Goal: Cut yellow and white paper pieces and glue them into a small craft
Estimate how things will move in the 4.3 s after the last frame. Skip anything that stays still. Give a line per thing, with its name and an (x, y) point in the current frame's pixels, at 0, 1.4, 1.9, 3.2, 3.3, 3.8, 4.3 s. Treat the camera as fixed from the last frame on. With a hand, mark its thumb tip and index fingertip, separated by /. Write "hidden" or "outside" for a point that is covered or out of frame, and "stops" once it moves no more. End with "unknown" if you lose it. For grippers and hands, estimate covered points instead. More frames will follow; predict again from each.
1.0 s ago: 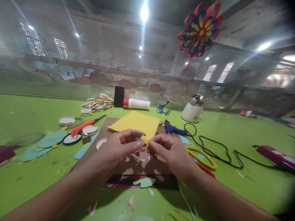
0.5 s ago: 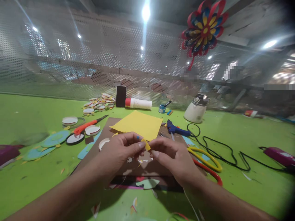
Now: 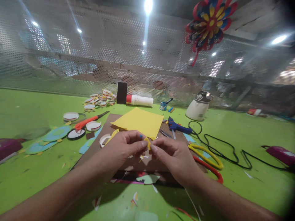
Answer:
small yellow paper strip: (147, 142) (144, 140) (142, 139) (139, 124) (139, 123) (151, 140) (151, 144)
large scissors with red and yellow handles: (189, 150) (188, 151) (185, 149) (195, 139) (176, 126) (168, 127) (168, 129)
left hand: (151, 143)/(148, 148) (149, 140)/(143, 142) (148, 141)/(144, 141) (139, 129)/(139, 128) (138, 128)/(138, 125) (144, 140)/(151, 140) (148, 147)/(152, 133)
right hand: (150, 148)/(147, 151) (201, 148)/(197, 148) (207, 166)/(187, 147) (190, 151)/(181, 141) (171, 131)/(167, 133) (161, 140)/(156, 131) (159, 147)/(157, 133)

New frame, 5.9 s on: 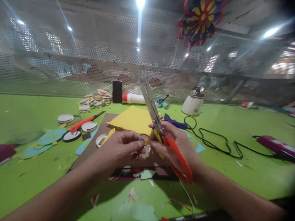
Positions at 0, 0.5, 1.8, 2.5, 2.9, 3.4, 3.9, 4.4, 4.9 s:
small yellow paper strip: (146, 142) (139, 130) (132, 123) (134, 127) (134, 128) (133, 128) (134, 127) (141, 138) (141, 140)
large scissors with red and yellow handles: (159, 129) (157, 130) (172, 153) (173, 154) (173, 154) (173, 154) (175, 150) (172, 128) (157, 122)
left hand: (148, 142)/(145, 148) (138, 130)/(136, 138) (132, 124)/(130, 127) (134, 127)/(132, 132) (134, 128)/(132, 132) (134, 128)/(132, 132) (133, 128)/(132, 133) (142, 137)/(139, 143) (145, 143)/(143, 146)
right hand: (149, 146)/(151, 128) (149, 140)/(146, 131) (170, 170)/(165, 160) (172, 170)/(166, 162) (171, 168)/(165, 164) (171, 170)/(160, 161) (172, 163)/(164, 156) (163, 142)/(157, 130) (145, 140)/(144, 125)

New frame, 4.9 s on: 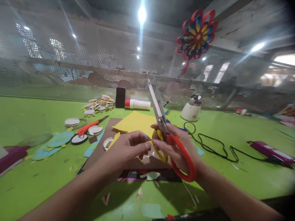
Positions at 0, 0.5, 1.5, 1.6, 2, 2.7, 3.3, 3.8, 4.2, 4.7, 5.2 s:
small yellow paper strip: (150, 142) (155, 148) (143, 132) (139, 127) (134, 120) (136, 122) (136, 123) (136, 125) (144, 133) (154, 155) (152, 152)
large scissors with red and yellow handles: (163, 126) (164, 128) (165, 129) (162, 131) (158, 143) (158, 145) (159, 145) (160, 145) (166, 130) (162, 140) (160, 142)
left hand: (154, 144)/(151, 148) (154, 150)/(155, 149) (146, 133)/(144, 136) (142, 127)/(140, 130) (134, 121)/(132, 126) (136, 125)/(135, 129) (137, 125)/(136, 127) (137, 125)/(135, 128) (146, 134)/(143, 140) (156, 157)/(156, 160) (152, 158)/(155, 158)
right hand: (154, 142)/(152, 129) (158, 146)/(153, 133) (157, 137)/(153, 130) (158, 139)/(151, 135) (157, 153)/(145, 144) (157, 156)/(146, 149) (158, 156)/(149, 150) (157, 154)/(149, 151) (162, 142)/(157, 136) (158, 154)/(151, 143) (157, 158)/(148, 145)

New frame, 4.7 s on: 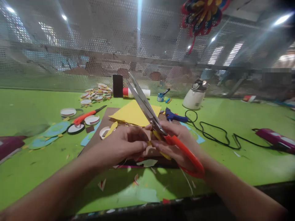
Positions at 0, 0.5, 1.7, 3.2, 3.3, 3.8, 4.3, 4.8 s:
small yellow paper strip: (149, 144) (147, 141) (113, 104) (119, 107) stops
large scissors with red and yellow handles: (158, 128) (156, 130) (158, 136) (158, 143) stops
left hand: (151, 146)/(151, 149) (147, 147)/(151, 147) (115, 103)/(112, 105) (120, 106)/(119, 109) stops
right hand: (153, 143)/(146, 132) (152, 147)/(143, 134) (152, 141)/(151, 143) (154, 155)/(149, 146) (154, 155)/(149, 146) (154, 155)/(150, 146) (155, 155)/(151, 147) (155, 155)/(151, 148)

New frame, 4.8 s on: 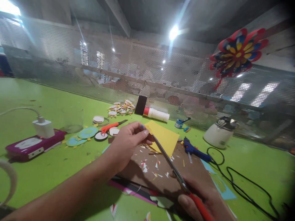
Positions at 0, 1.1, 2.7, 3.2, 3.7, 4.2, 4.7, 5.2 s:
large scissors with red and yellow handles: (181, 181) (181, 182) hidden (186, 185) (186, 185) (186, 185) (187, 187) (188, 193)

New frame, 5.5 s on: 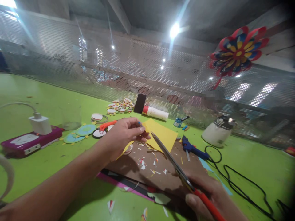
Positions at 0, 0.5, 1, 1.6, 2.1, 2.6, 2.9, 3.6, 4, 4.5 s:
left hand: (149, 129)/(144, 131) (152, 128)/(150, 131) (151, 129)/(149, 132) (151, 130)/(149, 133) (151, 130)/(149, 133) (150, 129)/(148, 131) (150, 129)/(148, 131) (151, 131)/(150, 133) stops
right hand: (181, 195)/(170, 178) (181, 195)/(169, 178) (180, 193)/(170, 181) (178, 192)/(170, 184) (177, 192)/(170, 184) (180, 194)/(169, 180) (182, 196)/(171, 182) (182, 197)/(171, 184) (182, 197)/(170, 185) (183, 197)/(172, 190)

